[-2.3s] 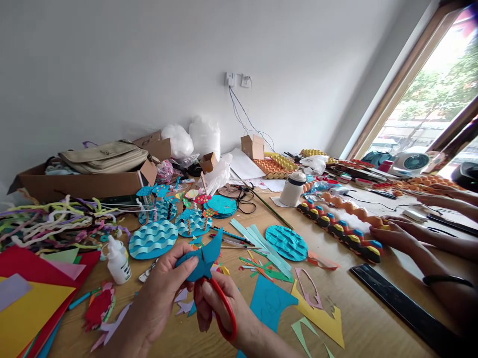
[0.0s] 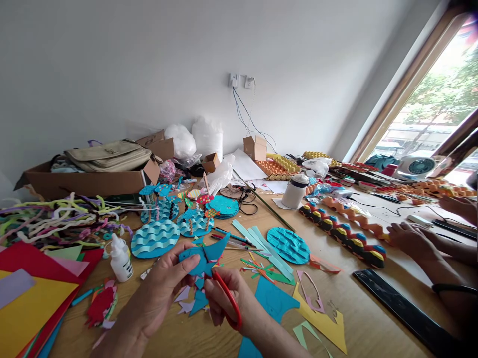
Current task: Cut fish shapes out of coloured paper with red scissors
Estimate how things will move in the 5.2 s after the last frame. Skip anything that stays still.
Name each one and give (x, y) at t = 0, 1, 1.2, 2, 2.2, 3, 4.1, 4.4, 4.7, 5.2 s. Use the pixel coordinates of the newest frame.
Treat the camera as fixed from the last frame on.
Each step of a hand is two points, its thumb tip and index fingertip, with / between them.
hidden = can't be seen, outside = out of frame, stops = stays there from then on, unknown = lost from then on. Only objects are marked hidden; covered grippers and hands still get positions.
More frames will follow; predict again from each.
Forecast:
red-handled scissors: (223, 291) (224, 294) (224, 295) (221, 297) (221, 296) (220, 298) (220, 299) (219, 299) (220, 301) (219, 297)
blue paper fish cutout: (199, 261) (199, 263) (199, 263) (194, 266) (194, 267) (190, 271) (187, 273) (186, 270) (174, 256) (180, 262)
left hand: (203, 253)/(201, 253) (206, 257)/(204, 268) (206, 257)/(204, 266) (202, 262)/(199, 269) (202, 262)/(199, 272) (197, 262)/(195, 269) (199, 265)/(196, 269) (196, 261)/(193, 269) (185, 250)/(180, 256) (190, 256)/(191, 264)
right hand: (204, 278)/(210, 297) (207, 282)/(206, 301) (206, 282)/(207, 301) (204, 285)/(206, 305) (203, 285)/(204, 305) (200, 289)/(207, 311) (199, 290)/(207, 312) (196, 290)/(207, 310) (198, 302)/(211, 315) (198, 294)/(213, 312)

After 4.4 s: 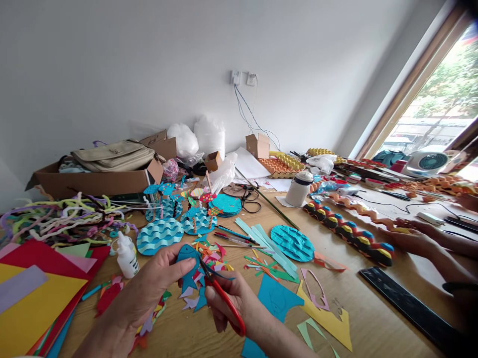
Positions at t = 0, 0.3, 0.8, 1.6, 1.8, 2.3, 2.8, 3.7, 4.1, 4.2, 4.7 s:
blue paper fish cutout: (190, 266) (178, 253) (183, 259) (185, 266) stops
left hand: (199, 258)/(197, 266) (188, 247)/(184, 254) (194, 253)/(194, 261) (196, 257)/(198, 265) (197, 258)/(198, 265) (197, 259)/(197, 268) (198, 257)/(200, 266) (194, 257)/(194, 266) (196, 260)/(196, 267) (196, 260)/(197, 266) (193, 255)/(193, 261)
right hand: (200, 286)/(210, 305) (201, 298)/(215, 310) (202, 291)/(217, 307) (198, 288)/(212, 304) (198, 289)/(214, 303) (203, 286)/(214, 306) (197, 290)/(208, 301) (200, 290)/(206, 304) (198, 292)/(212, 303) (197, 293)/(214, 303) (198, 289)/(217, 300)

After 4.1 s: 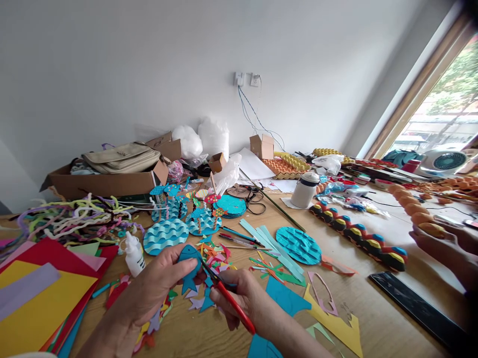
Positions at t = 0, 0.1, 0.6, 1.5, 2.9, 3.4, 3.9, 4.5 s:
blue paper fish cutout: (190, 267) (189, 267) (189, 265) (199, 267) (202, 270) (201, 270) (198, 270) (194, 273)
right hand: (204, 293)/(218, 305) (203, 294)/(220, 305) (204, 290)/(223, 301) (211, 283)/(212, 299) (211, 279)/(214, 298) (200, 280)/(213, 294) (203, 282)/(212, 292) (201, 290)/(212, 302)

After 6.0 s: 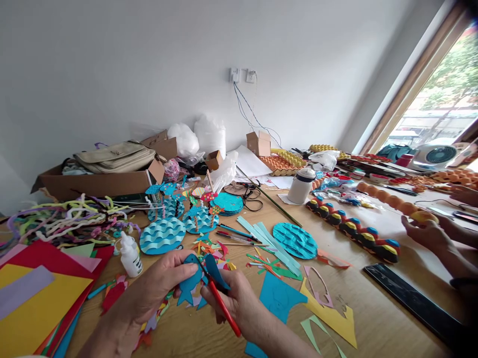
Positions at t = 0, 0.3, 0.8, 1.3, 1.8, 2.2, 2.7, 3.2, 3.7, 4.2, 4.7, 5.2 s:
red-handled scissors: (218, 297) (218, 296) (222, 281) (232, 268) (241, 281) (232, 295) (241, 283) (241, 289) (242, 291) (241, 290) (237, 301) (227, 334)
blue paper fish cutout: (190, 276) (190, 277) (191, 262) (208, 263) (213, 276) (212, 286) (221, 300) (217, 295) (209, 293) (210, 292) (199, 282) (182, 278)
left hand: (201, 264)/(202, 274) (200, 264)/(200, 276) (200, 252)/(195, 262) (216, 249)/(210, 258) (202, 261)/(216, 271) (221, 278)/(218, 278) (231, 297)/(225, 300) (217, 284)/(215, 282) (219, 291)/(213, 300) (221, 293)/(215, 299) (214, 289)/(209, 304) (204, 280)/(199, 279)
right hand: (203, 292)/(211, 300) (199, 289)/(211, 300) (205, 267)/(211, 289) (211, 279)/(222, 267) (222, 287)/(230, 279) (214, 303)/(224, 291) (222, 294)/(232, 282) (223, 296)/(232, 285) (224, 296)/(231, 285) (225, 291)/(233, 286) (219, 296)/(224, 302) (203, 321)/(218, 338)

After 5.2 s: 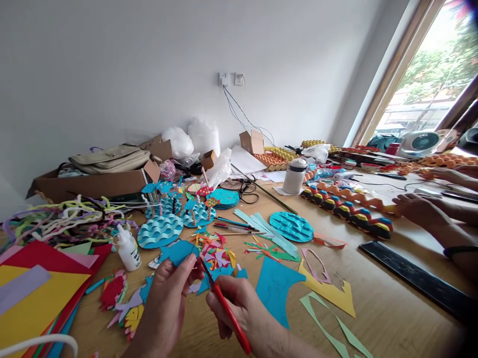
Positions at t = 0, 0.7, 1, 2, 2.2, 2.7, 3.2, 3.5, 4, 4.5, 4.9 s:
red-handled scissors: (224, 303) (224, 302) (224, 301) (223, 298) (224, 300) (234, 300) (233, 303) (233, 308) (233, 311) stops
blue paper fish cutout: (178, 254) (181, 253) (181, 253) (180, 254) (178, 249) (183, 253) (182, 258) (182, 261) (183, 265) (183, 266) (184, 269)
left hand: (199, 254)/(196, 255) (202, 254)/(198, 256) (201, 253)/(198, 255) (201, 254)/(198, 257) (198, 252)/(195, 254) (195, 262)/(195, 263) (195, 270)/(195, 272) (194, 275)/(198, 279) (194, 280)/(197, 285) (194, 285)/(196, 289) (194, 286)/(195, 294)
right hand: (200, 292)/(216, 309) (201, 290)/(214, 308) (201, 290)/(215, 306) (205, 289)/(217, 307) (206, 291)/(218, 309) (212, 300)/(228, 315) (218, 306)/(229, 319) (214, 311)/(236, 320) (214, 315)/(239, 318) (216, 317)/(241, 318) (216, 319)/(241, 320)

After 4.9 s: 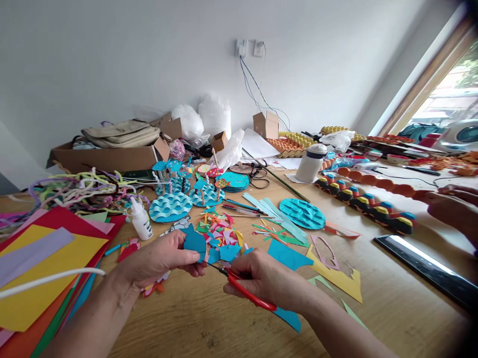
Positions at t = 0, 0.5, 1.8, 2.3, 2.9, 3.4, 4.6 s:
red-handled scissors: (242, 287) (239, 287) (247, 249) (244, 250) (243, 248) (251, 233) (254, 228)
blue paper fish cutout: (195, 242) (194, 241) (214, 242) (213, 242) (206, 235) (201, 227) (210, 255)
left hand: (205, 258)/(206, 265) (203, 257)/(206, 263) (225, 250)/(220, 259) (226, 251)/(218, 261) (220, 240)/(212, 252) (217, 232)/(208, 243) (212, 261)/(211, 261)
right hand: (225, 289)/(248, 292) (222, 286)/(246, 292) (226, 264)/(233, 249) (224, 263)/(232, 248) (231, 257)/(235, 247) (252, 234)/(254, 238) (253, 227)/(253, 230)

